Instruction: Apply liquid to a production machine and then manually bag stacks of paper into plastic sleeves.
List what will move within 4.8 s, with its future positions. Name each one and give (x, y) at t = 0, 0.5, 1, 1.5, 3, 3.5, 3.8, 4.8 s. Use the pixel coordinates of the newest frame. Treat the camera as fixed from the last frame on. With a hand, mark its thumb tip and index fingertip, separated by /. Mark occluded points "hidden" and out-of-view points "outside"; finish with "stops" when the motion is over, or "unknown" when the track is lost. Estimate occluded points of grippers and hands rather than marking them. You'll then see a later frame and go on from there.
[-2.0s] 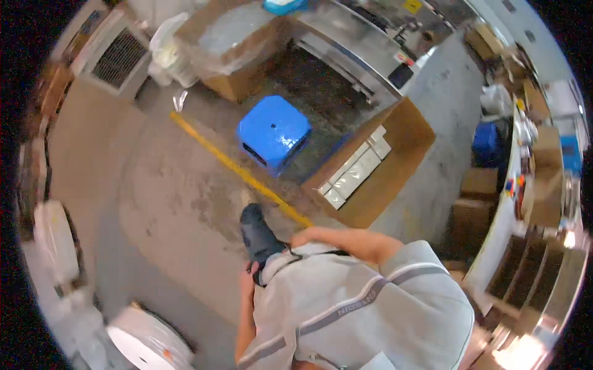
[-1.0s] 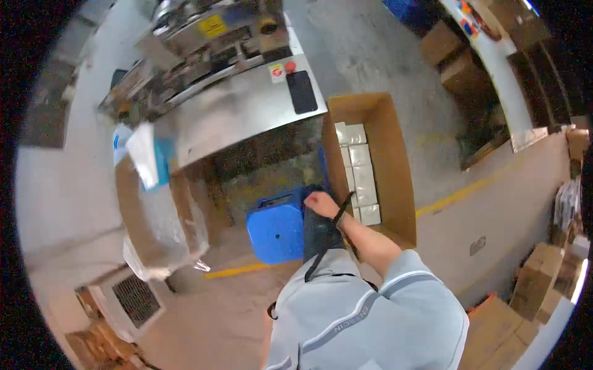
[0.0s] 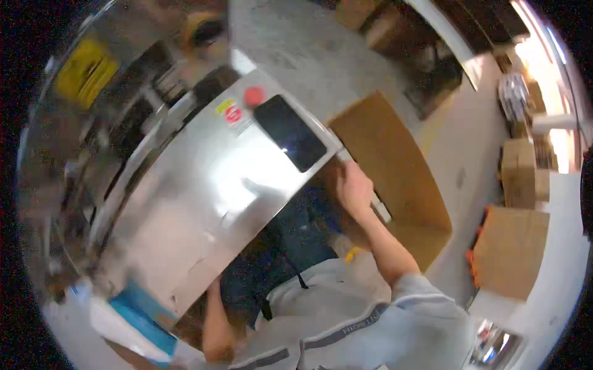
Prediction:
clear plastic sleeve: hidden hidden (126, 305) (155, 343) (157, 181) (152, 194) (148, 198) (154, 189)
left hand: (224, 256)/(217, 249) (192, 327)/(189, 321) (114, 313)/(107, 312) (145, 325)/(139, 316) (135, 172)/(134, 180) (196, 218)/(176, 211) (211, 235)/(183, 230) (196, 247)/(161, 254)
right hand: (342, 170)/(347, 167) (344, 206)/(345, 193) (306, 210)/(303, 199) (209, 292)/(192, 281) (162, 143)/(167, 138) (152, 171)/(138, 152) (153, 173)/(138, 152) (143, 159)/(141, 142)

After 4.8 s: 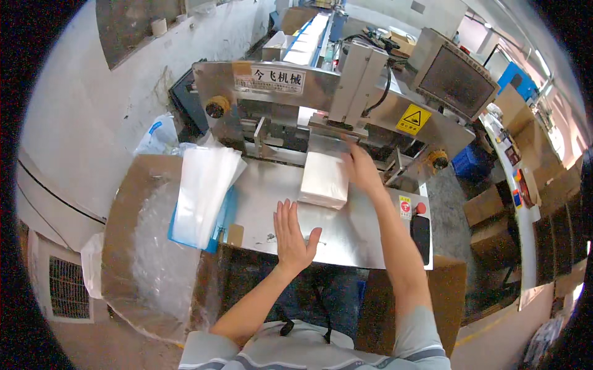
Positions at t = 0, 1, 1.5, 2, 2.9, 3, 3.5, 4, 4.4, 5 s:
clear plastic sleeve: (325, 176) (321, 183) (368, 255) (397, 260) (425, 317) (448, 322) (404, 296) hidden hidden hidden
white paper stack: (325, 179) (323, 183) (372, 254) (404, 260) (433, 320) (454, 323) (407, 296) hidden hidden hidden
left hand: (322, 229)/(297, 204) (315, 177)/(305, 178) (345, 184)/(335, 175) (144, 181)/(127, 173) (400, 297)/(408, 262) (386, 261)/(390, 232) (366, 253)/(369, 227) (369, 257)/(370, 228) (363, 253)/(364, 236) (185, 158)/(172, 152)
right hand: (347, 158)/(350, 149) (336, 186)/(347, 178) (376, 268)/(383, 237) (405, 282)/(423, 260) (423, 333)/(430, 321) (445, 331)/(452, 325) (404, 302)/(415, 295) (400, 297)/(404, 298) (402, 288)/(401, 288) (444, 281)/(444, 272)

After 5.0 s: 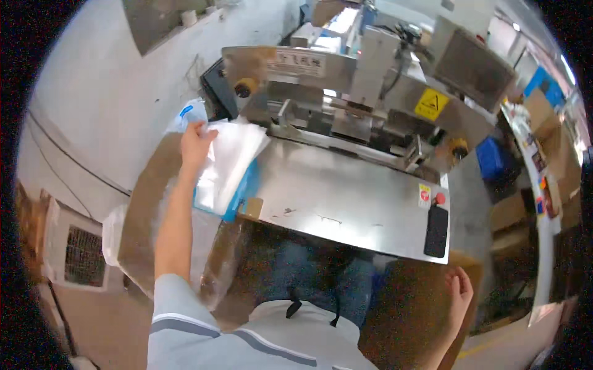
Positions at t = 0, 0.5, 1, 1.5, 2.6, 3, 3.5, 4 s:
clear plastic sleeve: (221, 157) (216, 154) (341, 241) (346, 252) (354, 138) (342, 159) stops
left hand: (218, 134)/(205, 128) (208, 127)/(202, 127) (341, 242)/(342, 231) (344, 260)/(355, 242) (346, 131)/(339, 130) (352, 200)/(343, 180) (355, 214)/(344, 189) (347, 202)/(324, 175)
right hand: (459, 278)/(460, 269) (422, 253)/(424, 237) (354, 248)/(360, 236) (356, 258)/(357, 255) (375, 139)/(377, 142) (357, 153)/(362, 135) (356, 146)/(361, 133) (360, 131)/(364, 126)

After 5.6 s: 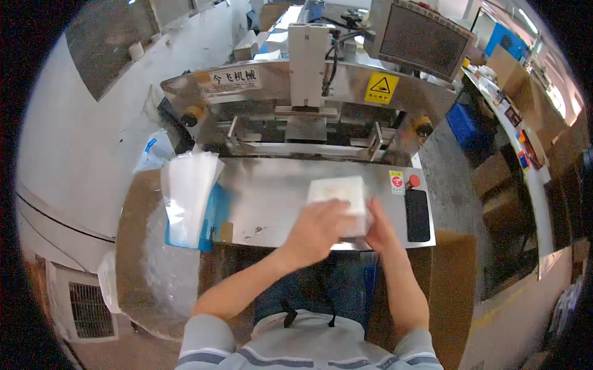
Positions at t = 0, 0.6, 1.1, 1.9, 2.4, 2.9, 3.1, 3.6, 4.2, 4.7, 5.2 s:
clear plastic sleeve: (337, 203) (463, 285) (384, 292) hidden hidden hidden hidden hidden hidden hidden hidden
white paper stack: (337, 203) (463, 285) (384, 292) hidden hidden hidden hidden hidden hidden hidden hidden
clear plastic sleeve: hidden hidden hidden (181, 193) (180, 179) (284, 239) (304, 264) (317, 260) (313, 280) (308, 166) (305, 168)
left hand: (342, 235)/(349, 216) (313, 158)/(303, 159) (236, 186)/(238, 174) (171, 168)/(164, 168) (165, 165)/(154, 160) (280, 236)/(282, 233) (288, 253)/(286, 254) (306, 259)/(306, 254) (288, 275)/(285, 274) (301, 143)/(292, 143) (319, 202)/(307, 184)
right hand: (367, 198)/(355, 196) (471, 292)/(471, 287) (382, 301)/(385, 301) (438, 263)/(438, 256) (411, 232)/(415, 215) (309, 237)/(312, 230) (321, 258)/(326, 252) (331, 259)/(334, 254) (344, 271)/(344, 271) (336, 144)/(338, 145) (315, 155)/(319, 134)

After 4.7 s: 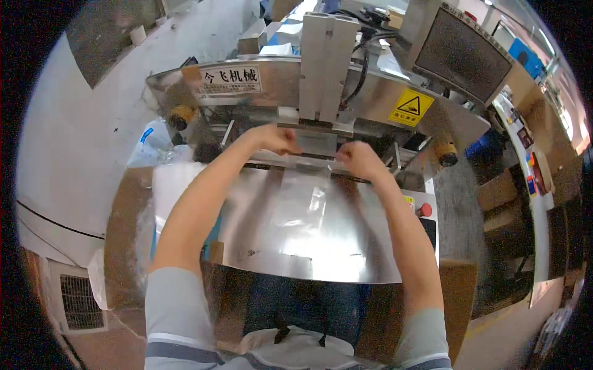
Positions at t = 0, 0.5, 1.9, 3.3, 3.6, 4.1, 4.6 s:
clear plastic sleeve: (310, 180) (307, 183) (309, 177) (390, 265) (447, 291) (394, 305) hidden
white paper stack: hidden hidden (303, 187) (393, 269) (451, 291) (396, 304) hidden
left hand: (305, 155)/(294, 152) (319, 224)/(308, 203) (298, 238)/(272, 215) (313, 195)/(301, 178) (256, 142)/(257, 138) (137, 188)/(139, 180) (150, 185)/(150, 184)
right hand: (344, 158)/(346, 159) (319, 169)/(325, 145) (337, 168)/(346, 152) (411, 271)/(410, 250) (454, 297)/(457, 293) (395, 304)/(390, 306) (412, 298)/(412, 295)

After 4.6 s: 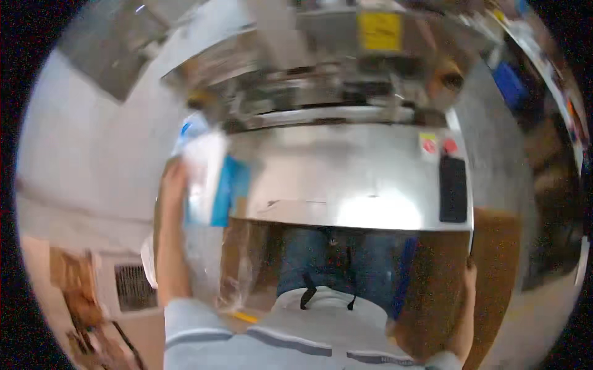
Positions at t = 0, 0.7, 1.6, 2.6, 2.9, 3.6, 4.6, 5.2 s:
clear plastic sleeve: hidden (207, 183) (321, 264) (333, 240) (318, 209) (317, 135) stops
left hand: (186, 164)/(188, 165) (221, 169)/(226, 161) (312, 234)/(312, 229) (315, 237)/(311, 233) (294, 194)/(292, 191) (306, 102)/(303, 98) (341, 190)/(326, 168) (331, 191)/(310, 168)
right hand: (464, 263)/(465, 260) (446, 233)/(456, 206) (342, 266)/(339, 261) (358, 248)/(363, 245) (355, 200)/(360, 198) (323, 113)/(330, 103) (333, 114)/(338, 96) (328, 101)/(332, 90)

